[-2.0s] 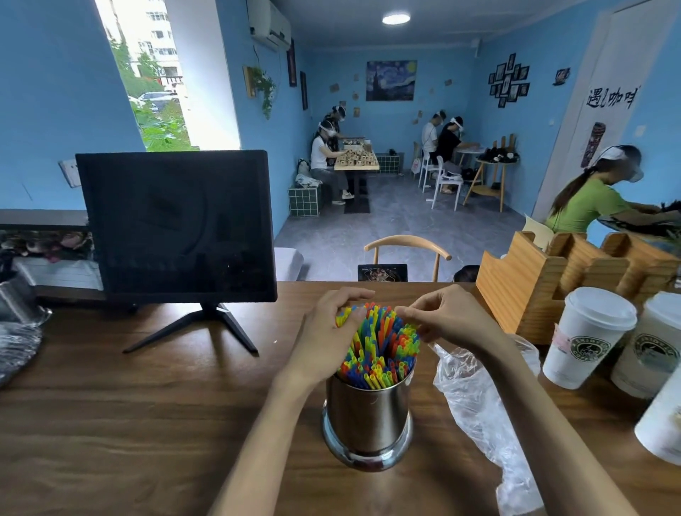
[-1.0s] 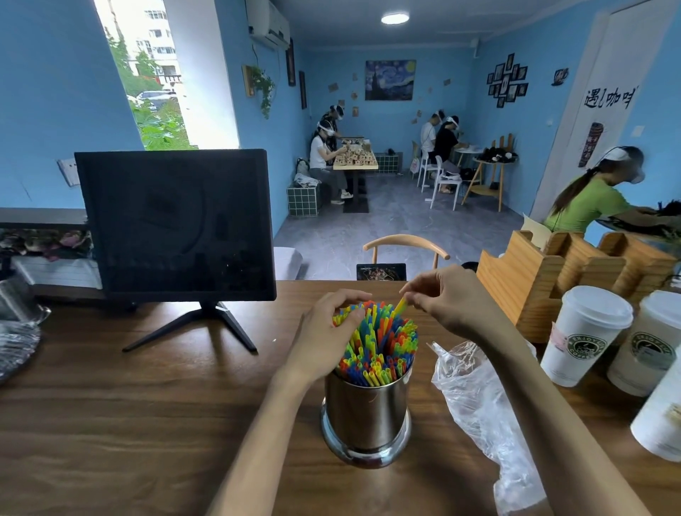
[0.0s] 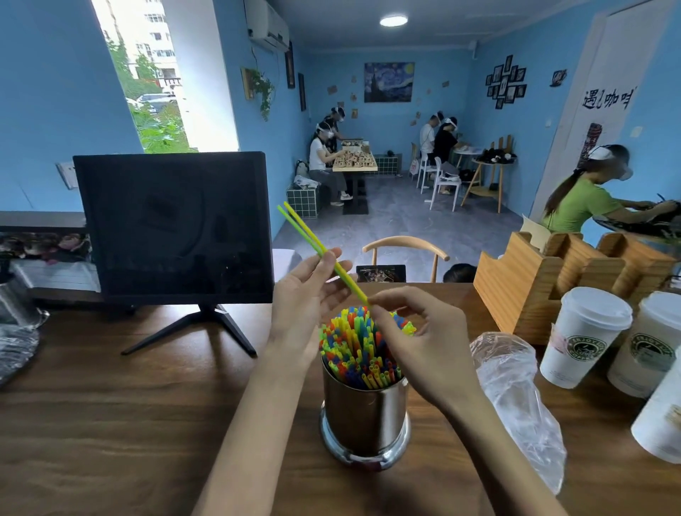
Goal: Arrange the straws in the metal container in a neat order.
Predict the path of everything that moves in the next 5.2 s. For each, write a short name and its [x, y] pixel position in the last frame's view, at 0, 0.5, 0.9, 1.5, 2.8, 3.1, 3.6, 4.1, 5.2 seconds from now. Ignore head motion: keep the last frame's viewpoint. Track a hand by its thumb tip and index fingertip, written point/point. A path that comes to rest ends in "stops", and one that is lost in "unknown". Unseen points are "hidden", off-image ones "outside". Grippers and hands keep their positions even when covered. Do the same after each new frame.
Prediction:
yellow and green straw pair: [323, 252] [373, 247] [368, 254] [386, 261] hidden hidden hidden hidden hidden
left hand: [333, 256]/[342, 252] [373, 276]/[378, 274] [379, 282]/[379, 275] [368, 308]/[372, 290] [331, 301]/[332, 291] [331, 305]/[334, 289] [324, 301]/[323, 286] [338, 287]/[347, 307] [325, 273]/[334, 283]
right hand: [375, 307]/[371, 299] [363, 240]/[387, 178] [359, 240]/[368, 193] [381, 232]/[402, 189] [407, 281]/[386, 287] [391, 286]/[369, 298] [384, 282]/[366, 295] [344, 291]/[344, 304] [319, 261]/[322, 263]

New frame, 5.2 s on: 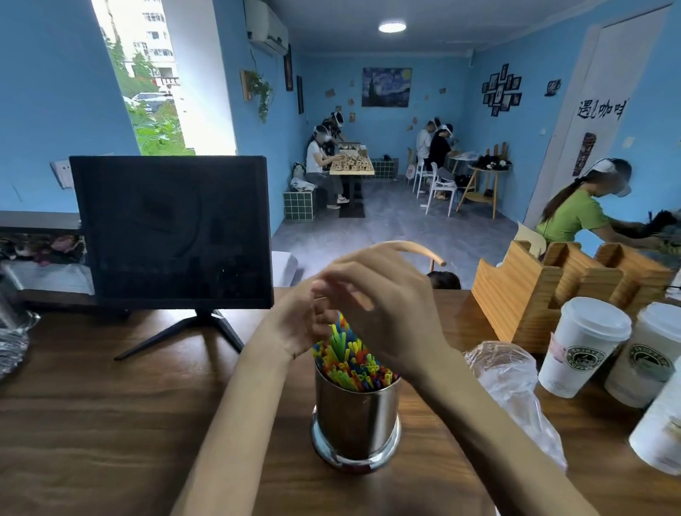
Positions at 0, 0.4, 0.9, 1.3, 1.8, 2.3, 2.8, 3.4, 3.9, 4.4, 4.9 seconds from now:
green straws: [340, 332] [343, 292] [363, 283] hidden hidden hidden hidden hidden hidden hidden hidden
red and green straw pair: hidden hidden hidden hidden hidden hidden [362, 312] [345, 306] [381, 266] [329, 275] [341, 265]
left hand: [327, 281]/[338, 292] [353, 272]/[353, 276] [367, 285]/[372, 279] [354, 322]/[362, 302] [345, 299]/[351, 295] [351, 304]/[354, 304] [351, 284]/[354, 281] [354, 277]/[354, 267] [363, 305]/[370, 294] [300, 258]/[297, 255] [331, 228]/[335, 222]
right hand: [326, 271]/[328, 273] [335, 302]/[342, 294] [356, 247]/[357, 209] [352, 309]/[358, 308] [372, 289]/[368, 290] [361, 304]/[359, 304] [372, 288]/[367, 288] [346, 301]/[346, 290] [394, 247]/[411, 215] [384, 292]/[391, 287] [349, 318]/[348, 309]

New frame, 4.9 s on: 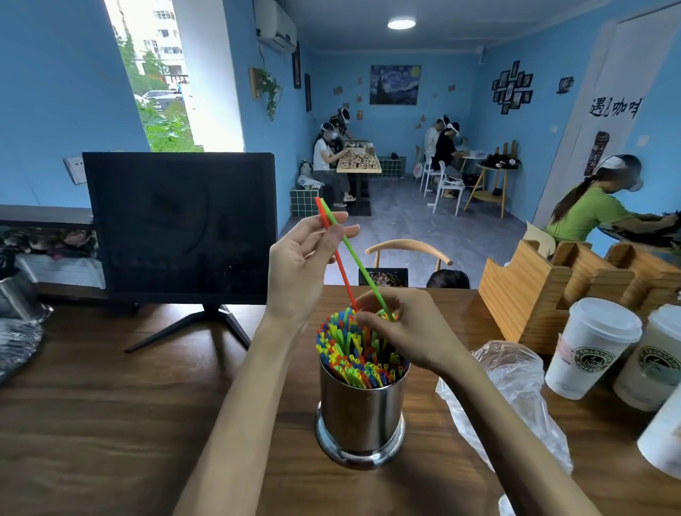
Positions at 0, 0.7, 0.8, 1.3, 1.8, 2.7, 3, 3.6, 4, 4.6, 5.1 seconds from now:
red and green straw pair: [348, 262] [350, 271] [355, 273] [357, 278] [359, 309] hidden hidden hidden hidden hidden hidden
left hand: [338, 225]/[343, 219] [352, 231]/[348, 194] [358, 237]/[357, 198] [361, 246]/[358, 207] [371, 304]/[374, 292] [350, 305]/[347, 306] [346, 309]/[344, 303] [351, 303]/[353, 306] [358, 295]/[360, 282] [357, 299]/[356, 280] [352, 299]/[362, 286]
right hand: [355, 314]/[354, 306] [344, 331]/[349, 322] [349, 334]/[351, 324] [355, 330]/[349, 320] [359, 317]/[356, 305] [372, 304]/[371, 316] [375, 317]/[366, 320] [355, 304]/[358, 317] [360, 285]/[359, 296] [360, 303]/[363, 296] [355, 305]/[359, 285]

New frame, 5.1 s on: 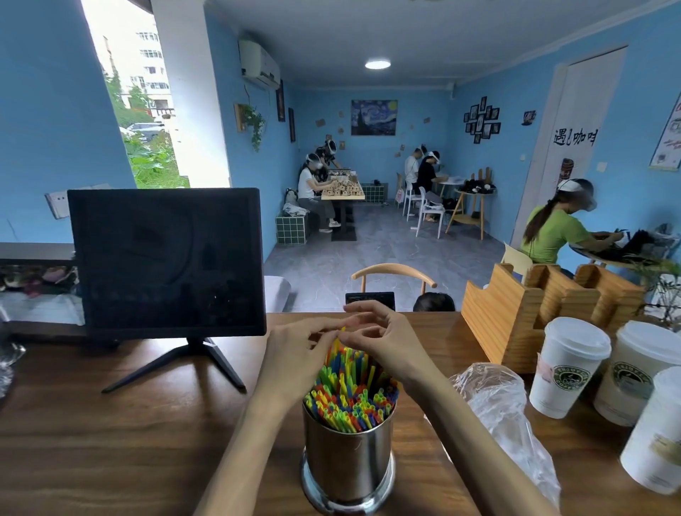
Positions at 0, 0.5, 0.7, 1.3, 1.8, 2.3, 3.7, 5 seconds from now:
yellow and orange straw bunch: [336, 343] [324, 344] [321, 340] [310, 309] [330, 291] [376, 294] [350, 331] [355, 337]
left hand: [336, 328]/[346, 314] [326, 321]/[329, 307] [321, 312]/[326, 299] [274, 270]/[270, 257] [277, 293]/[272, 282] [335, 370]/[338, 346] [328, 341]/[320, 316] [341, 342]/[355, 320]
right hand: [340, 334]/[343, 314] [340, 344]/[340, 342] [335, 342]/[338, 342] [325, 341]/[329, 358] [360, 278]/[346, 290] [380, 263]/[376, 271] [333, 345]/[341, 341] [339, 337]/[336, 333]

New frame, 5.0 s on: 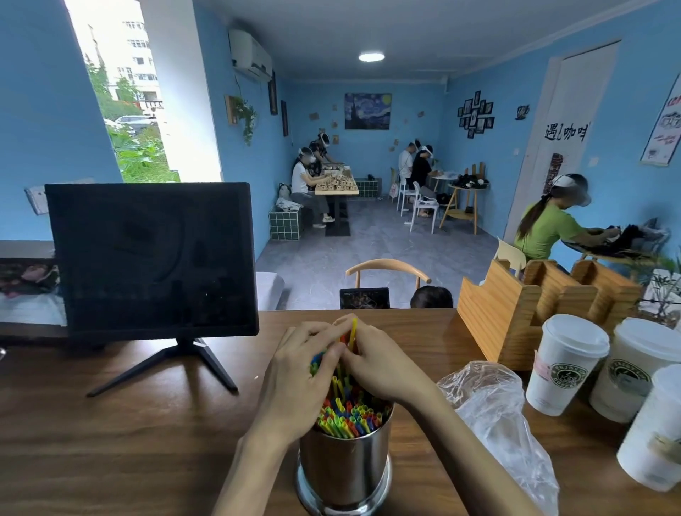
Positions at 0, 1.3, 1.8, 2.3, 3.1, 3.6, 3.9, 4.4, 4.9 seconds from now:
blue straw: hidden hidden hidden hidden [300, 345] [296, 290] [377, 292] hidden hidden
left hand: [336, 344]/[350, 321] [329, 348]/[324, 335] [323, 350]/[327, 344] [312, 348]/[315, 336] [299, 308]/[287, 287] [242, 258]/[207, 237] [324, 337]/[316, 314] [319, 349]/[327, 341] [329, 362]/[331, 356]
right hand: [334, 339]/[330, 334] [355, 336]/[354, 358] [354, 342]/[351, 352] [351, 337]/[351, 337] [350, 335]/[349, 339] [331, 313]/[297, 330] [375, 274]/[379, 254] [343, 332]/[344, 328] [347, 336]/[344, 359]

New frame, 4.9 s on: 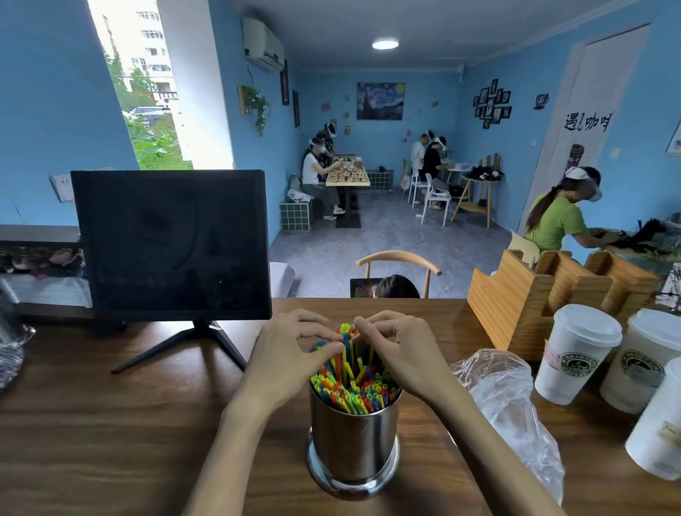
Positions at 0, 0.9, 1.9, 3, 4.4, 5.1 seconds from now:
left hand: [341, 343]/[343, 337] [317, 336]/[324, 332] [334, 361]/[341, 364] [333, 368]/[340, 368] [305, 290]/[305, 286] [343, 341]/[344, 333]
right hand: [359, 318]/[355, 341] [356, 339]/[352, 334] [355, 340]/[351, 333] [357, 338]/[352, 332] [402, 273]/[396, 267] [376, 265]/[402, 205]

